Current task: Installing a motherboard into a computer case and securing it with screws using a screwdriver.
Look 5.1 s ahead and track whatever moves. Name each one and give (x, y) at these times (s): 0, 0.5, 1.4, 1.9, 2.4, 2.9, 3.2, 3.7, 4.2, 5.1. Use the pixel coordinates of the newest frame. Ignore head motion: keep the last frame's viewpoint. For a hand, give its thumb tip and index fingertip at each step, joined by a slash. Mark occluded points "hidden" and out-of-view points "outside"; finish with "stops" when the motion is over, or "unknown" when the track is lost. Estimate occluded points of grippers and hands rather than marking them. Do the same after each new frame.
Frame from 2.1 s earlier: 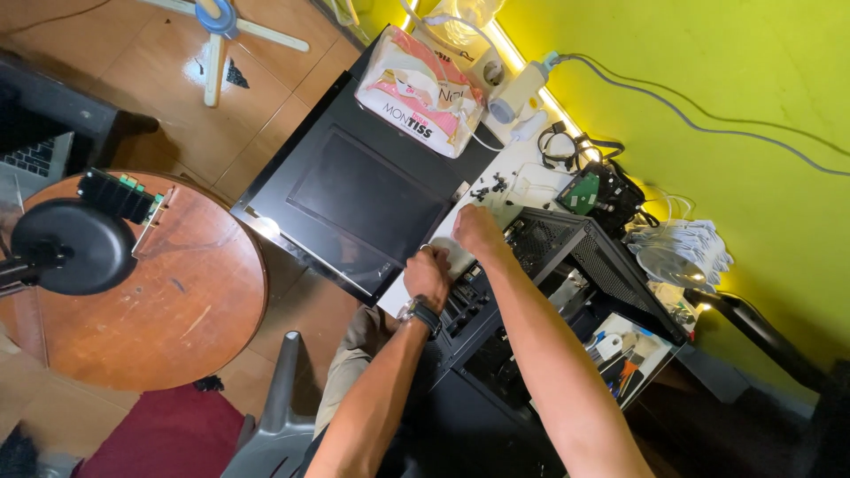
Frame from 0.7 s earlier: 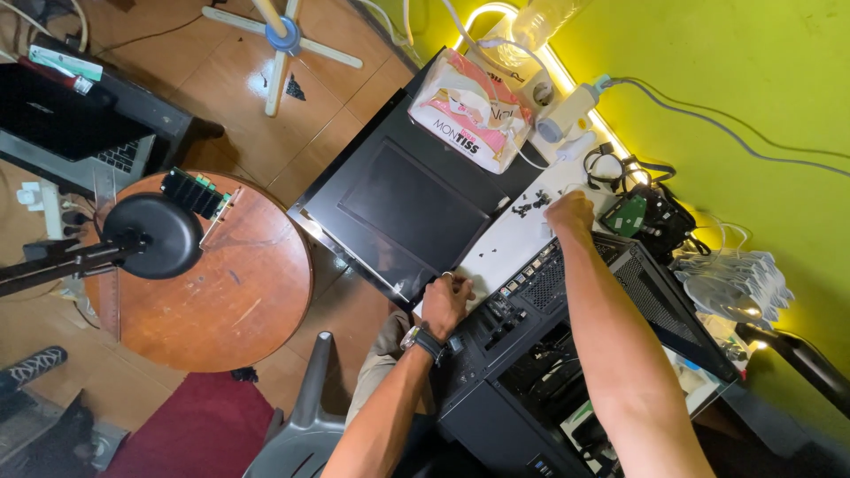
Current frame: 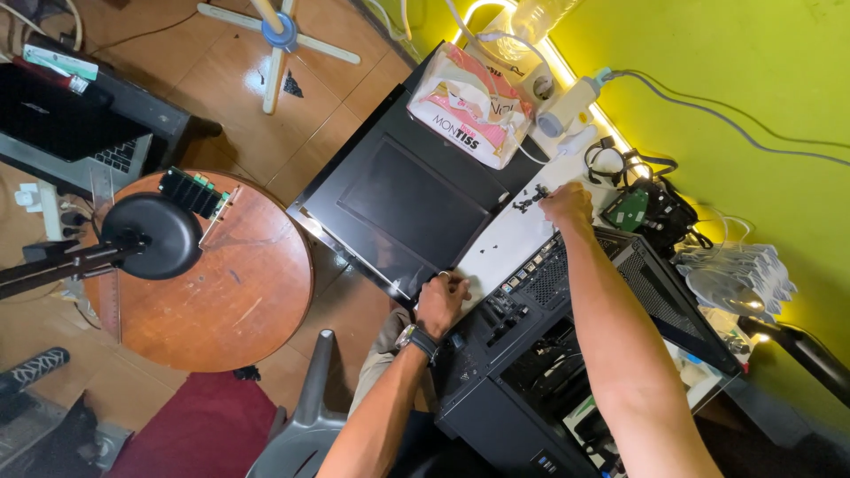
black and green screwdriver: hidden hidden hidden (602, 373) (602, 373) (602, 373) (608, 370) (625, 402) outside (708, 461)
small screw: hidden (497, 236) (504, 266) (601, 386) (622, 426) (611, 422) (598, 423) (609, 410) (616, 383) (608, 384)
left hand: (468, 285)/(466, 286) (471, 288)/(466, 288) (502, 275)/(501, 259) (597, 392)/(596, 383) (624, 428)/(619, 413) (614, 429)/(611, 410) (602, 428)/(598, 408) (608, 414)/(605, 398) (607, 387)/(612, 375) (596, 383)/(604, 375)
right hand: (547, 204)/(548, 205) (501, 235)/(500, 235) (522, 265)/(514, 260) (598, 392)/(602, 382) (628, 410)/(629, 405) (594, 404)/(586, 401) (596, 406)/(607, 412) (647, 449)/(651, 447) outside outside

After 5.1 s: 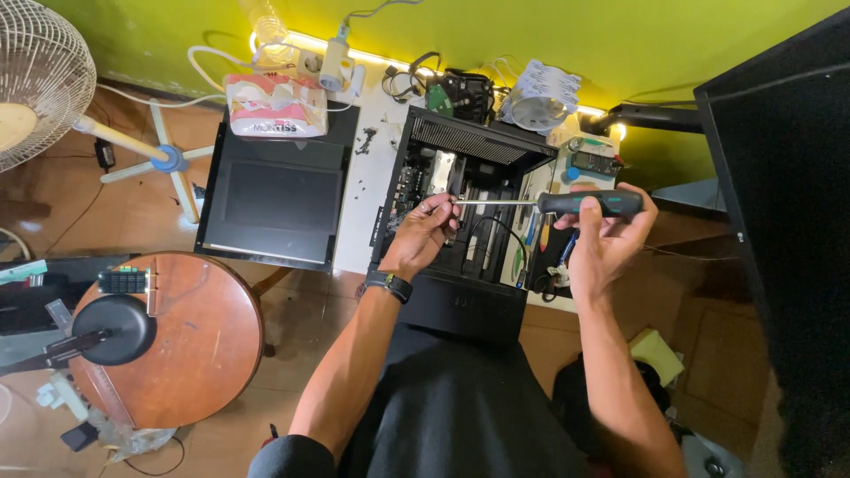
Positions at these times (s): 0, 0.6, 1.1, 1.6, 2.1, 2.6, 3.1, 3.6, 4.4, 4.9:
black and green screwdriver: (554, 203) (557, 203) (554, 202) (497, 230) (491, 227) (492, 226) (493, 226) (488, 225) (472, 222) (472, 217)
left hand: (445, 206)/(448, 197) (456, 203)/(456, 195) (453, 206)/(448, 187) (380, 214)/(370, 202) (386, 220)/(374, 211) stops
right hand: (592, 197)/(624, 183) (585, 201)/(639, 180) (585, 203)/(635, 178) (492, 237)/(503, 219) (483, 232)/(492, 216) (483, 231)/(492, 216) (483, 230)/(492, 216) (480, 232)/(489, 213) (471, 228)/(472, 213) (467, 221)/(478, 199)

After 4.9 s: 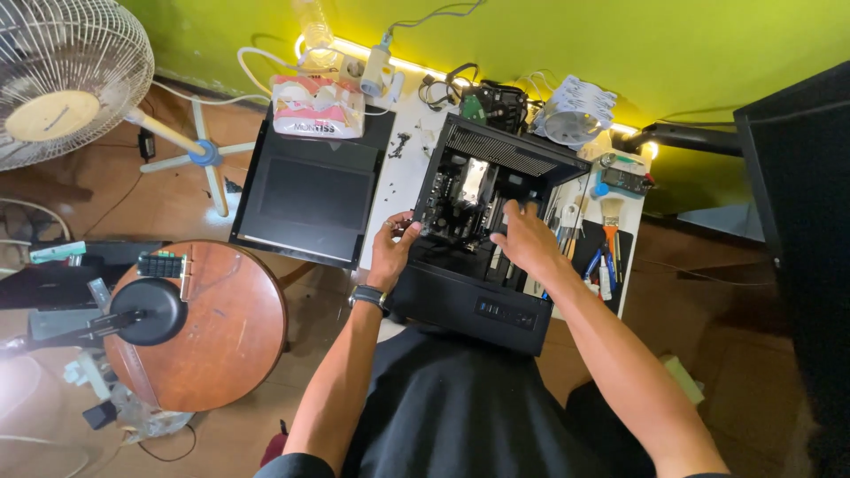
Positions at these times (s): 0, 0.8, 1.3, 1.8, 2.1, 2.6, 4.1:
right hand: (499, 233)/(511, 212) (506, 226)/(523, 218) (502, 242)/(508, 225) (505, 239)/(520, 224) (504, 241)/(521, 226) (499, 232)/(513, 217) (504, 240)/(499, 228)

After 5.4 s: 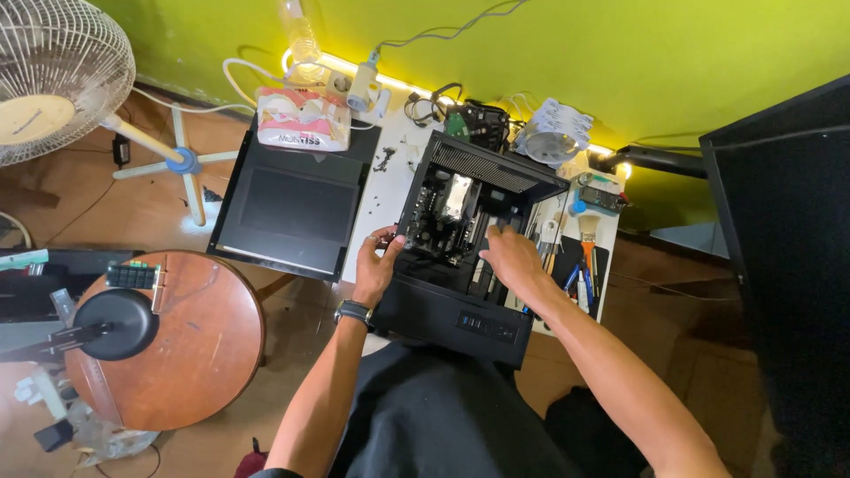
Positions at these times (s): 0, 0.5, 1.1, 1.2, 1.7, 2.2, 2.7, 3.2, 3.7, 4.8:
black and green screwdriver: (485, 244) (482, 249) (477, 249) (480, 245) (500, 247) (510, 240) (487, 228) (497, 240) (502, 239) (510, 175)
small screw: hidden hidden hidden hidden hidden (373, 201) (391, 206) (396, 215) (406, 226) (430, 188)
left hand: (403, 237)/(395, 230) (404, 237)/(395, 230) (369, 232)/(372, 232) (370, 233)/(367, 233) (375, 213)/(377, 212) (373, 208)/(372, 209) (379, 205)/(381, 198) (389, 220)/(392, 213) (401, 227)/(404, 224) (401, 239)/(384, 225)
right hand: (484, 251)/(494, 232) (484, 258)/(489, 243) (478, 257)/(489, 251) (477, 254)/(488, 250) (493, 252)/(501, 248) (523, 247)/(525, 240) (509, 241)/(504, 221) (520, 254)/(513, 233) (532, 254)/(535, 222) (530, 175)/(556, 144)

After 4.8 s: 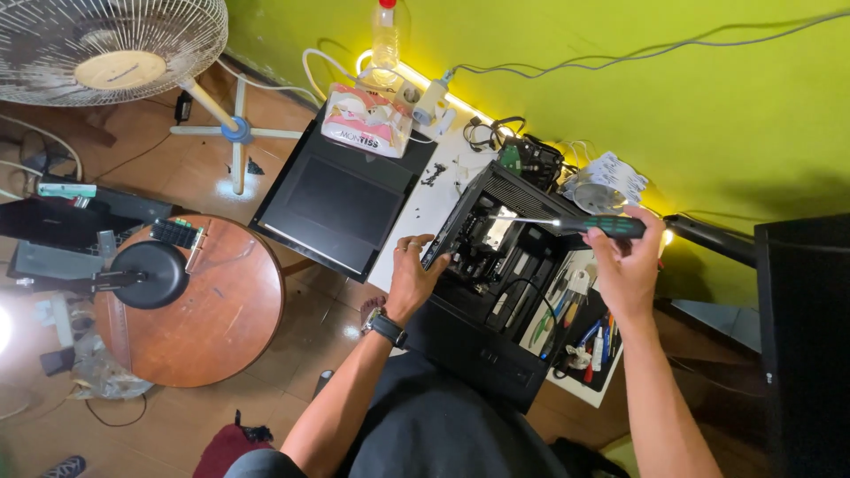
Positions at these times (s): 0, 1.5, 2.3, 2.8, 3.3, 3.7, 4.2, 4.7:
black and green screwdriver: (574, 223) (509, 184) (506, 185) (502, 187) (497, 182) stops
right hand: (594, 229)/(628, 204) (511, 185)/(519, 167) (513, 187)/(516, 170) (500, 184)/(510, 171) (500, 182)/(502, 165) (501, 181)/(507, 164) (493, 183)/(500, 167) (492, 173)/(503, 160)

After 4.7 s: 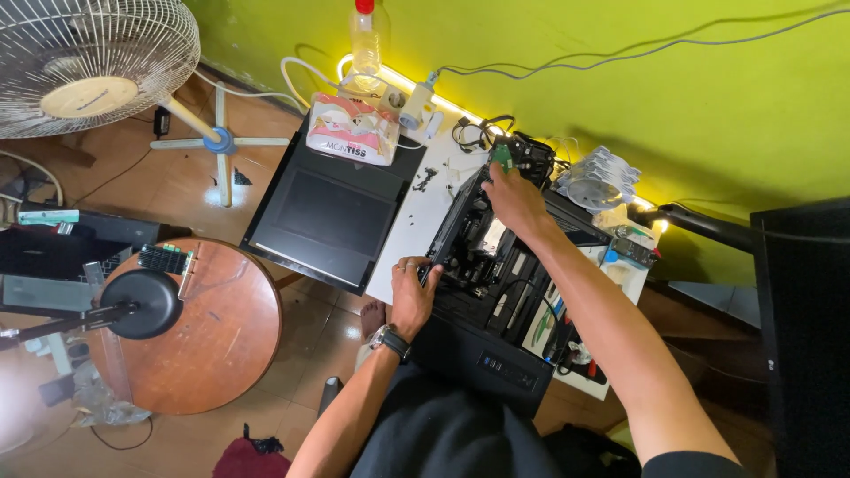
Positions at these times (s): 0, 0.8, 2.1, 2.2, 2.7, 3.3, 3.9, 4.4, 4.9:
black and green screwdriver: (486, 193) (488, 196) (489, 197) (489, 194) (491, 193) (488, 192) (496, 197) (557, 239) (574, 292)
left hand: (438, 266)/(430, 267) (438, 267)/(429, 267) (439, 268)/(429, 268) (438, 269)/(429, 269) (441, 269)/(429, 269) (435, 280)/(431, 260) (434, 282)/(431, 261) (429, 293)/(429, 263) (409, 258)/(410, 257)
right hand: (486, 183)/(497, 169) (487, 203)/(495, 185) (500, 199)/(496, 183) (490, 194)/(503, 178) (499, 200)/(495, 182) (489, 199)/(495, 179) (494, 204)/(500, 185) (561, 241)/(587, 220) (602, 280)/(628, 270)

